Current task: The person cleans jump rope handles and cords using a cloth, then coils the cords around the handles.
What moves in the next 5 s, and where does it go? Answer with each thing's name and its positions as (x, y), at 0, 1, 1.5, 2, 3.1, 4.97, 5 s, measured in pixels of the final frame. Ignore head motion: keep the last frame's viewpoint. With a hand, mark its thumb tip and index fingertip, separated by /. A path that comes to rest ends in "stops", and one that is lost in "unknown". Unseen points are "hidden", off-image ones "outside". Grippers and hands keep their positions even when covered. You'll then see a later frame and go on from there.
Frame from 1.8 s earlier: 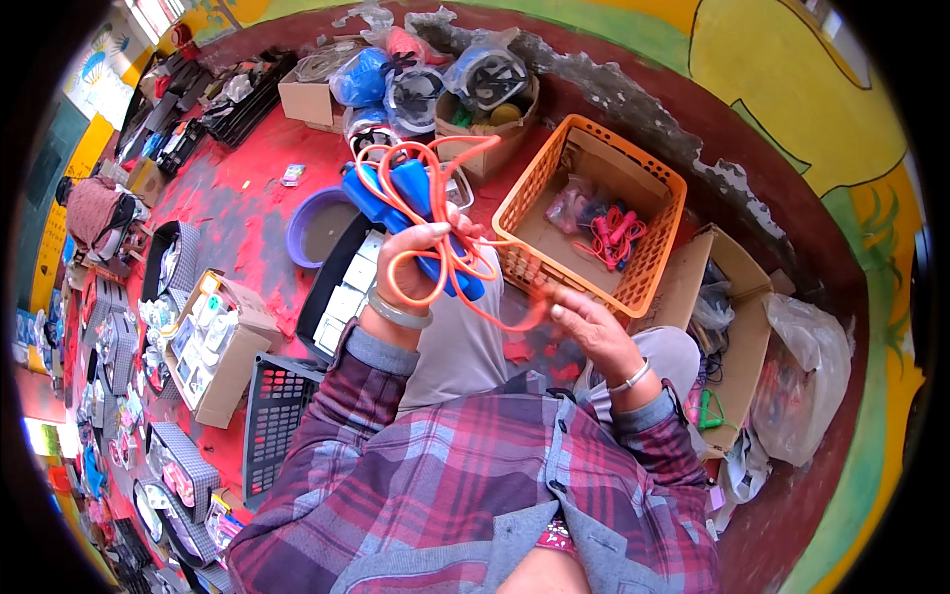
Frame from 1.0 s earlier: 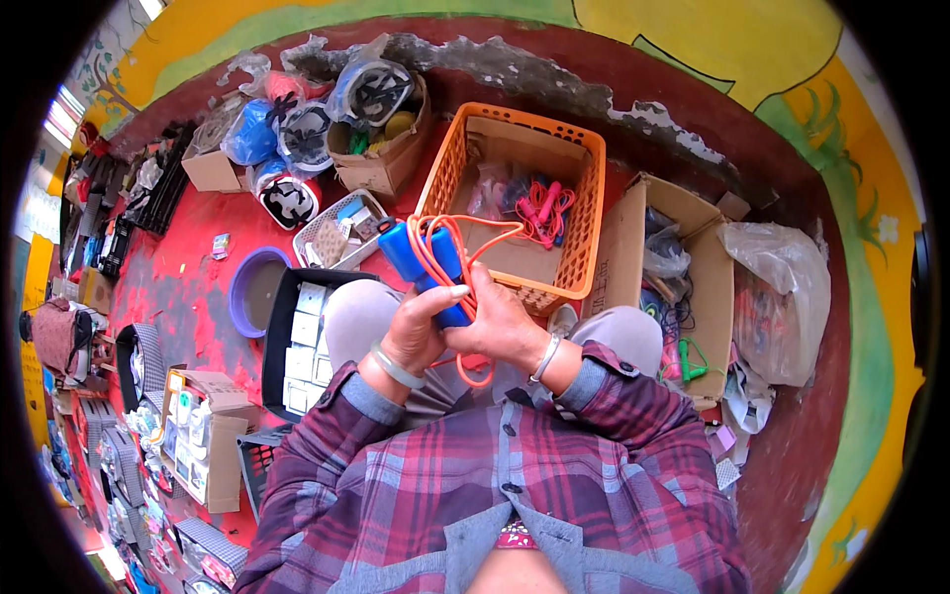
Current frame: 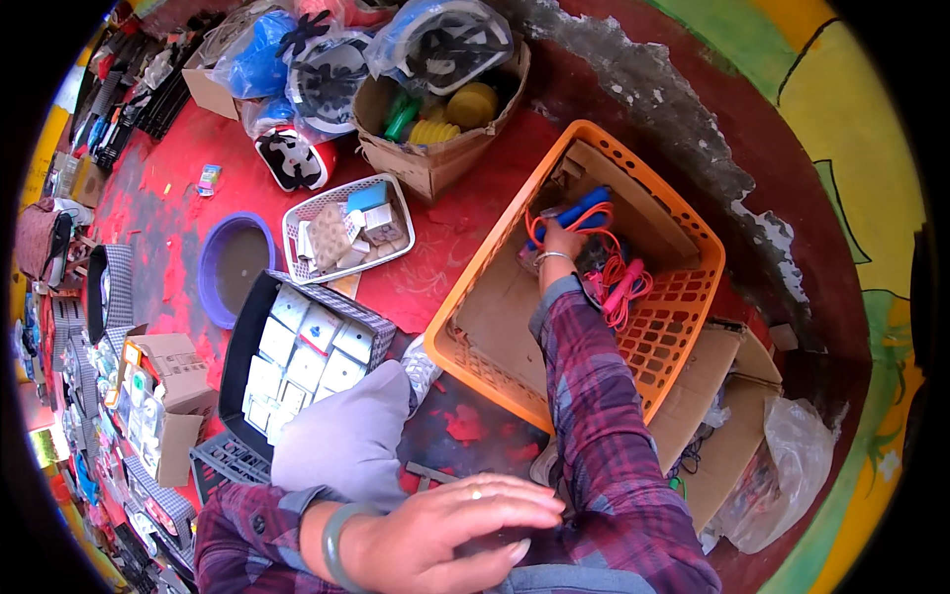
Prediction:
orange jump rope with blue handles: (576, 217) (550, 218) (560, 230) stops
green jump rope: (675, 483) (675, 483) (675, 483) (675, 483) (675, 483) (737, 489) (754, 488)
grey cloth: hidden hidden hidden (629, 556) (655, 546) (647, 555) (647, 555)
left hand: (521, 556)/(559, 524) (512, 538)/(542, 509) (542, 518)/(537, 526) (574, 411)/(588, 410) (589, 393)/(591, 395) (589, 386)/(589, 387) (587, 385)/(587, 385)
right hand: (558, 223)/(583, 236) (545, 237)/(563, 221) (671, 269)/(661, 263) (689, 534)/(684, 524) (651, 550)/(659, 543) (787, 566)/(784, 558) (795, 573)/(794, 563)

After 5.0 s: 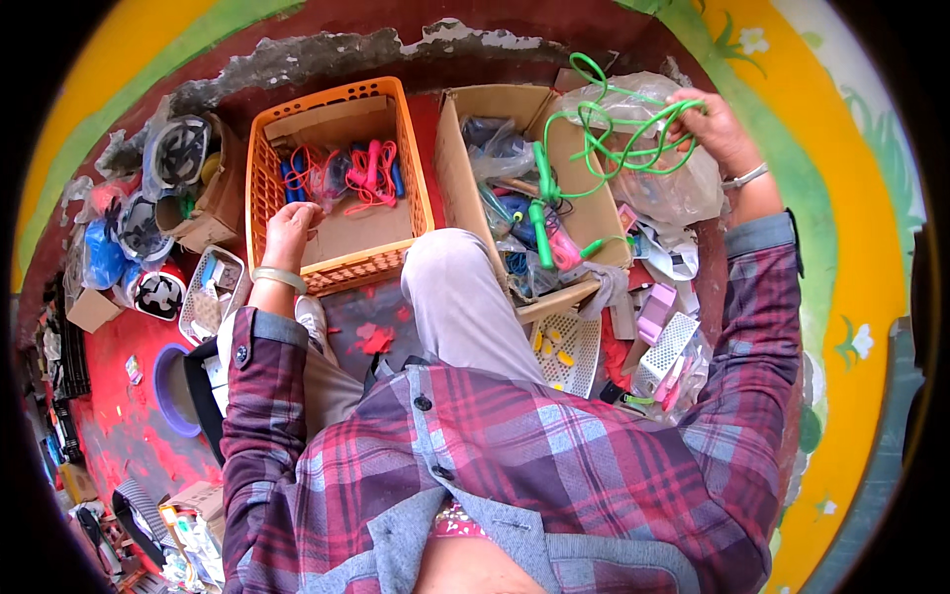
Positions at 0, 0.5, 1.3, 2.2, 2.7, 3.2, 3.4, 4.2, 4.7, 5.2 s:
green jump rope: (594, 146) (547, 8) (325, 167) (323, 334) (301, 301) (276, 289) (280, 233) (288, 192) (307, 197) (332, 310)
grey cloth: (609, 285) (609, 285) (609, 285) (609, 285) (609, 285) (625, 266) (615, 215) (267, 142) (324, 111) (273, 201)
left hand: (309, 205)/(317, 207) (319, 200)/(325, 201) (268, 337)/(273, 321) (189, 307)/(203, 285) (231, 273)/(245, 258) (224, 247)/(227, 228) (249, 200)/(261, 188) (298, 193)/(300, 177) (318, 203)/(312, 194) (315, 214)/(313, 202)

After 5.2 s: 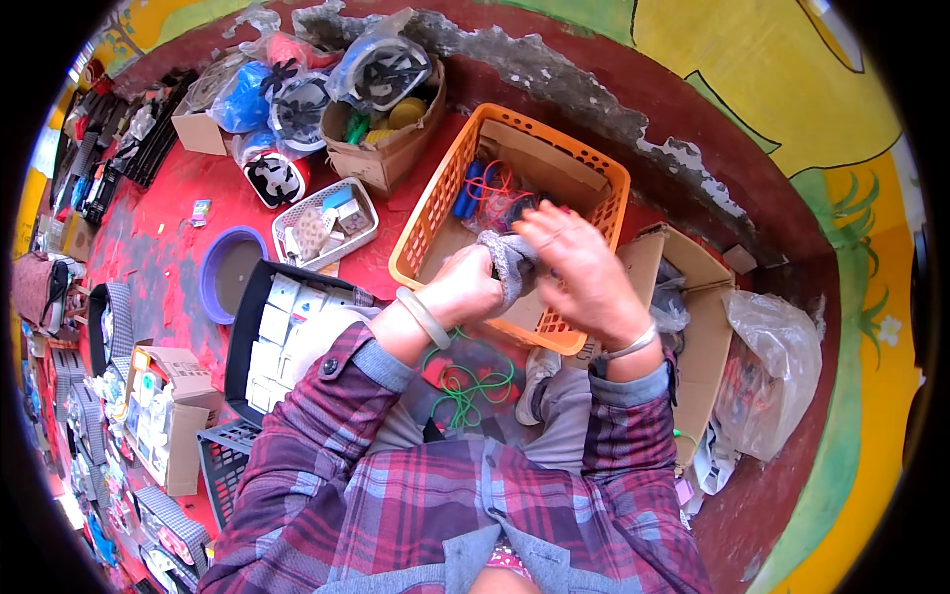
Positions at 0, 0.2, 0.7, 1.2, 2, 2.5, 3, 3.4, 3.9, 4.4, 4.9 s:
green jump rope: (469, 379) (512, 270) (499, 287) (505, 287) (459, 223) (504, 201) (508, 213) (527, 237) (562, 223) (474, 243) (476, 269)
grey cloth: (509, 263) (487, 247) (508, 278) (519, 264) (654, 209) (542, 225) (537, 222) (514, 227) (517, 224) (490, 261) (488, 288)
left hand: (522, 289)/(523, 270) (502, 295)/(495, 275) (501, 307)/(488, 272) (493, 308)/(493, 273) (465, 248)/(459, 227) (494, 216)/(508, 233) (513, 232)/(498, 219) (519, 268)/(531, 250) (497, 228)/(507, 246) (487, 204)/(486, 217) (485, 208)/(470, 247)
right hand: (548, 270)/(524, 225) (508, 276)/(495, 231) (520, 271)/(523, 271) (539, 265)/(546, 266) (659, 218)/(652, 201) (585, 222)/(543, 194) (547, 220)/(502, 206) (561, 236)/(516, 212) (544, 233)/(537, 211) (465, 278)/(482, 255) (476, 317)/(469, 292)

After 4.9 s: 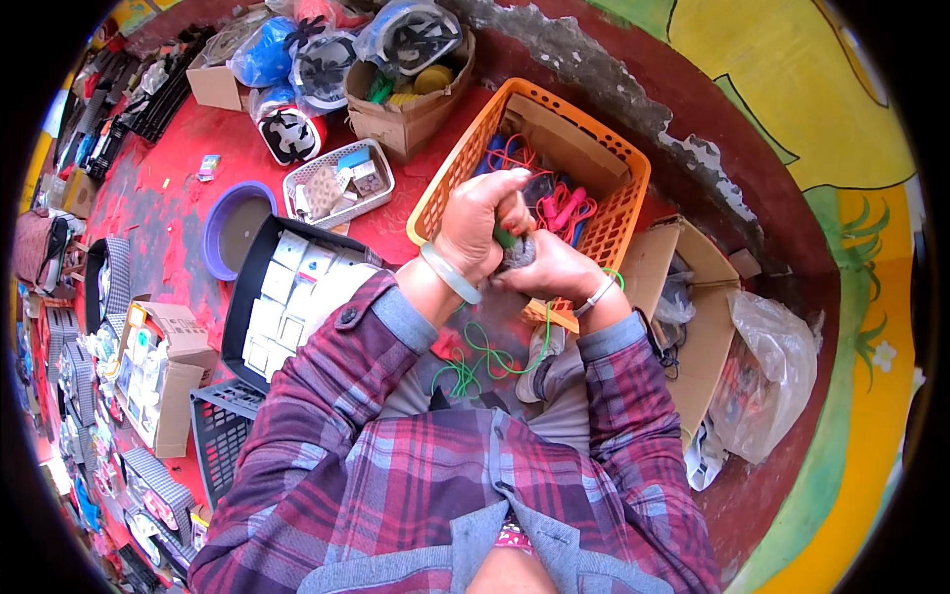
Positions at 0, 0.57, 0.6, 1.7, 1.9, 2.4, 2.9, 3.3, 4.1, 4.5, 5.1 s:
green jump rope: (506, 235) (493, 223) (490, 219) (506, 225) (519, 254) (570, 236) (576, 227) (562, 236) (570, 258) (543, 217) (541, 271)
grey cloth: (518, 254) (507, 239) (504, 233) (510, 242) (528, 240) (570, 202) (582, 184) (572, 203) (631, 212) (680, 187) (556, 267)
left hand: (523, 173)/(505, 211) (485, 155)/(475, 189) (473, 152)/(468, 183) (521, 182)/(535, 184) (547, 203)/(544, 193) (573, 263)/(541, 228) (559, 226)/(569, 232) (575, 251)/(579, 218) (568, 270)/(568, 274) (530, 207)/(546, 222) (535, 283)/(544, 260)
right hand: (500, 283)/(493, 258) (497, 258)/(505, 228) (498, 248)/(509, 221) (495, 254)/(498, 226) (504, 238)/(502, 217) (618, 185)/(588, 184) (640, 190)/(612, 171) (602, 184)/(597, 178) (685, 186)/(658, 185) (651, 219)/(658, 176) (556, 290)/(560, 281)

